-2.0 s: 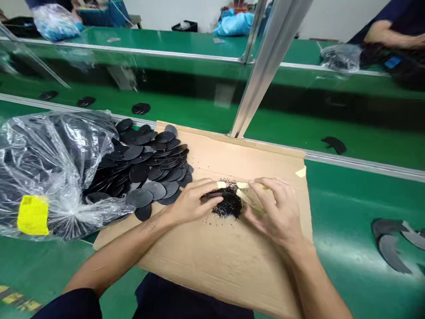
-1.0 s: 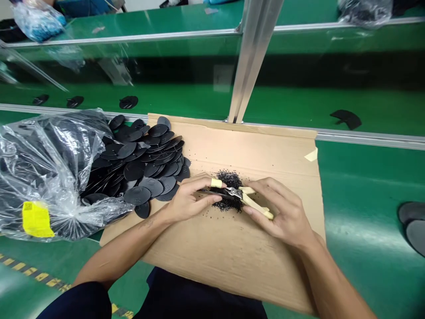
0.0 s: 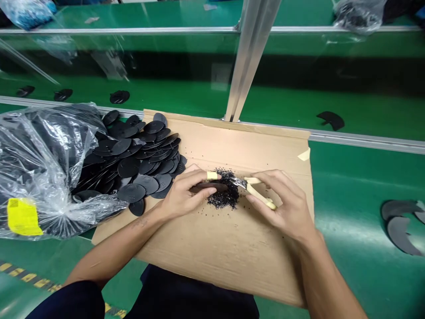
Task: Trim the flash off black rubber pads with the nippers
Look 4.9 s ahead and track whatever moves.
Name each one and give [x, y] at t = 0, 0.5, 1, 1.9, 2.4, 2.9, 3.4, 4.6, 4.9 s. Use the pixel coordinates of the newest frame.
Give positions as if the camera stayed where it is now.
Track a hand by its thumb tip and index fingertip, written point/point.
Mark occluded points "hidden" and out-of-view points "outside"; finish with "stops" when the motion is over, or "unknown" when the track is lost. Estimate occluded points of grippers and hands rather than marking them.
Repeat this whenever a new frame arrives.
yellow-handled nippers: [252, 187] [242, 209] [246, 192] [244, 197] [256, 179] [263, 178] [266, 177] stops
black rubber pad assembly: [211, 187] [219, 193] [216, 190] [217, 197] [218, 190] [220, 194] [223, 198] [222, 192] [223, 193]
left hand: [216, 188]/[219, 177] [219, 196]/[223, 188] [213, 190]/[222, 183] [219, 199]/[224, 188] [216, 192]/[222, 183] [209, 191]/[221, 185] [218, 199]/[223, 192] [215, 191]/[215, 180] [217, 191]/[217, 182]
right hand: [248, 192]/[248, 178] [240, 200]/[237, 197] [244, 191]/[238, 179] [248, 190]/[241, 187] [252, 181]/[255, 169] [258, 179]/[257, 167] [242, 199]/[230, 196] [232, 201]/[234, 205] [233, 206]/[235, 207]

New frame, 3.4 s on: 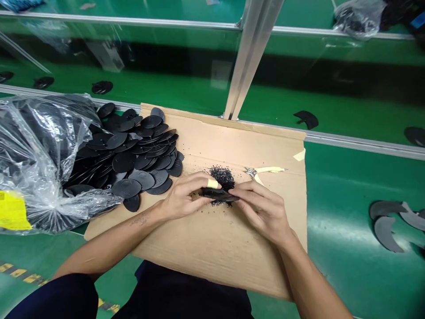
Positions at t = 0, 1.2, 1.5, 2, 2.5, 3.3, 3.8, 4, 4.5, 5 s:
black rubber pad assembly: [219, 195] [218, 188] [219, 190] [221, 197] [229, 228] [193, 102] stops
curved black rubber piece: [307, 118] [307, 118] [307, 118] [307, 118] [307, 118] [307, 118] [307, 118] [368, 122] [350, 182] hidden
left hand: [214, 195]/[219, 188] [211, 187]/[212, 176] [214, 187]/[213, 178] [221, 196]/[216, 190] [222, 194]/[227, 203] [188, 103]/[185, 98] [233, 125]/[221, 127] [290, 131]/[282, 132] [273, 152]/[267, 155] [165, 121]/[159, 115]
right hand: [237, 196]/[226, 193] [228, 197]/[230, 201] [228, 202]/[231, 204] [224, 198]/[231, 208] [238, 200]/[227, 202] [242, 189]/[236, 189] [231, 191]/[234, 194] [235, 190]/[237, 193] [277, 180]/[309, 159] [259, 176]/[250, 169]

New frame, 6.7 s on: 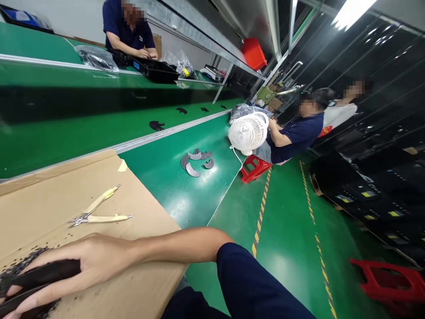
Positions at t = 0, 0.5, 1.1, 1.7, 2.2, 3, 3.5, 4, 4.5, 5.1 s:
curved black rubber piece: [46, 260] [42, 260] [6, 249] outside outside outside outside outside outside outside
oval black rubber pad: hidden hidden [21, 282] outside outside outside outside outside outside outside

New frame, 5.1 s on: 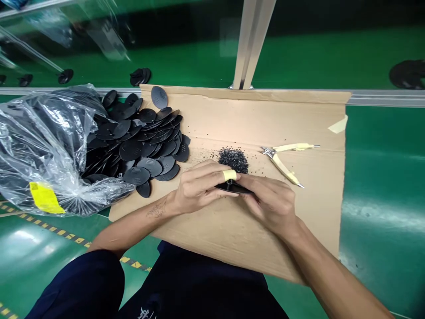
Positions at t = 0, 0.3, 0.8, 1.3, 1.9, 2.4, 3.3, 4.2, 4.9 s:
yellow-handled nippers: [282, 158] [282, 158] [282, 158] [282, 158] [282, 158] [282, 158] [254, 175] [252, 180] [259, 172]
curved black rubber piece: [236, 188] [235, 187] [233, 183] [232, 185] [224, 197] [227, 179] [222, 170] [224, 178] [224, 170]
oval black rubber pad: [230, 189] [229, 187] [227, 183] [226, 185] [218, 199] [220, 179] [216, 169] [218, 177] [218, 171]
left hand: [236, 190]/[240, 175] [236, 192]/[242, 174] [232, 187]/[240, 173] [232, 194]/[244, 176] [232, 192]/[234, 190] [232, 185]/[241, 170] [226, 173]/[228, 161] [231, 182]/[232, 170] [226, 172]/[230, 163]
right hand: [239, 183]/[232, 180] [236, 185]/[234, 183] [235, 184]/[231, 180] [237, 187]/[231, 181] [235, 187]/[231, 186] [241, 177]/[239, 176] [249, 176]/[244, 159] [247, 180]/[242, 167] [249, 172]/[250, 157]

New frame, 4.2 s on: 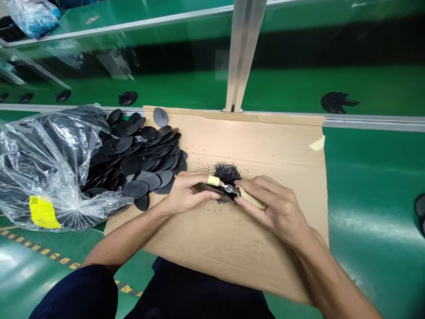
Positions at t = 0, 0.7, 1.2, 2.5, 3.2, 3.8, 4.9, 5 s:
yellow-handled nippers: [243, 194] [248, 187] [239, 210] [249, 193] [266, 172] [274, 177] stops
curved black rubber piece: [216, 192] [216, 184] [222, 193] [221, 190] [198, 118] [202, 93] [186, 91] [186, 91]
oval black rubber pad: [211, 191] [210, 185] [218, 193] [217, 190] [193, 119] [200, 94] [184, 92] [184, 92]
curved black rubber piece: [337, 103] [337, 103] [337, 103] [337, 103] [337, 103] [337, 103] [343, 93] [328, 88]
left hand: [222, 197]/[224, 185] [219, 187]/[222, 179] [215, 187]/[229, 184] [219, 192]/[224, 184] [187, 103]/[199, 123] [203, 95]/[199, 90] [316, 105]/[312, 99] [310, 97]/[306, 91]
right hand: [237, 195]/[232, 183] [239, 187]/[239, 174] [236, 200]/[230, 193] [248, 185]/[241, 184] [258, 171]/[258, 165] [258, 173]/[263, 173] stops

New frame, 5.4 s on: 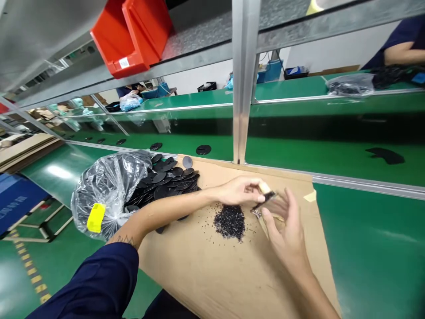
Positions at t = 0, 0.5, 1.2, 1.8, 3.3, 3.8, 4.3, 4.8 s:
curved black rubber piece: [265, 198] [250, 214] [236, 223] [235, 225] [227, 230] stops
oval black rubber pad: hidden [186, 161] [226, 204] [225, 221] [222, 228] stops
left hand: [270, 197]/[268, 193] [194, 158]/[191, 155] [224, 200]/[222, 189] [226, 217]/[227, 211] [229, 231]/[232, 220] [226, 230]/[234, 220] [228, 231]/[233, 220] [228, 234]/[233, 221]
right hand: [264, 206]/[275, 189] [249, 208]/[254, 218] [236, 219]/[240, 225] [231, 219]/[240, 234] [229, 227]/[225, 227] [234, 228]/[224, 224] [230, 230]/[224, 227] [229, 231]/[224, 227]

